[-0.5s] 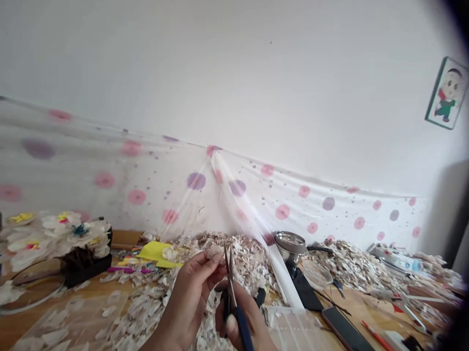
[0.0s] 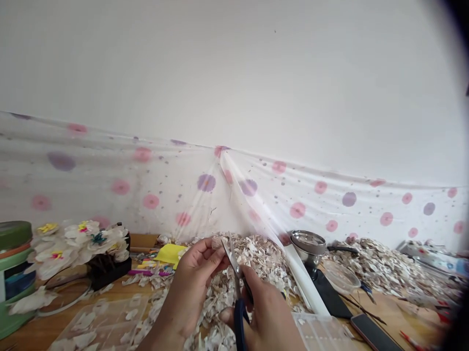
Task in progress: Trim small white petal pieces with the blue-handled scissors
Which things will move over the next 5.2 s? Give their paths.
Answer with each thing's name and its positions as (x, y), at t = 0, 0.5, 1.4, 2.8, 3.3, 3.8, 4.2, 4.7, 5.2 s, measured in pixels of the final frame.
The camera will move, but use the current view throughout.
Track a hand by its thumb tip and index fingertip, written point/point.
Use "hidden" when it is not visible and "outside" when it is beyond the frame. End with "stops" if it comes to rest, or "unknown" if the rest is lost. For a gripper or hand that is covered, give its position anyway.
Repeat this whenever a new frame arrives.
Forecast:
blue-handled scissors: (239, 290) (241, 294) (244, 296) (249, 345) outside outside outside stops
small white petal piece: (219, 242) (223, 248) (220, 247) (217, 243) (220, 245) (222, 247) (230, 253) (235, 264) (235, 265)
left hand: (230, 248)/(224, 246) (230, 252)/(229, 251) (232, 252)/(230, 250) (218, 243)/(218, 246) unknown
right hand: (227, 314)/(232, 285) (230, 316)/(236, 290) (230, 316)/(237, 307) outside/(252, 326) outside/(271, 340) unknown

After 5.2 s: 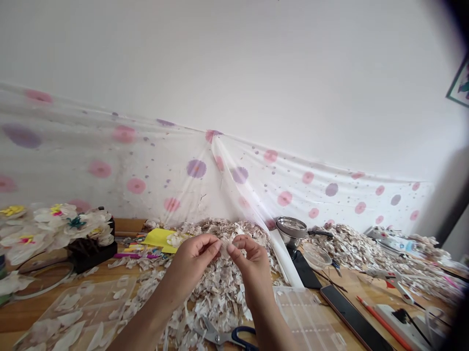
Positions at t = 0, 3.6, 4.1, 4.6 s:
left hand: (223, 240)/(220, 255) (224, 202)/(232, 215) unknown

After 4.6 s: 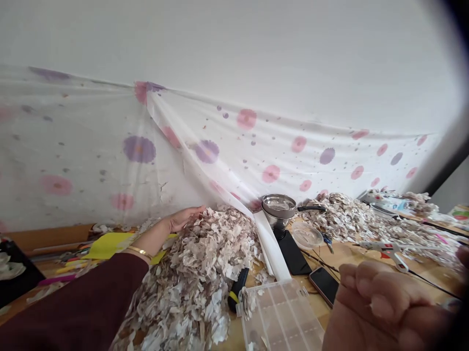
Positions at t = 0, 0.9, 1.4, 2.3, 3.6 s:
small white petal piece: hidden hidden hidden (182, 285) outside
left hand: (208, 208)/(208, 214) (194, 233)/(197, 232) unknown
right hand: (425, 321)/(387, 350) outside/(381, 323) unknown

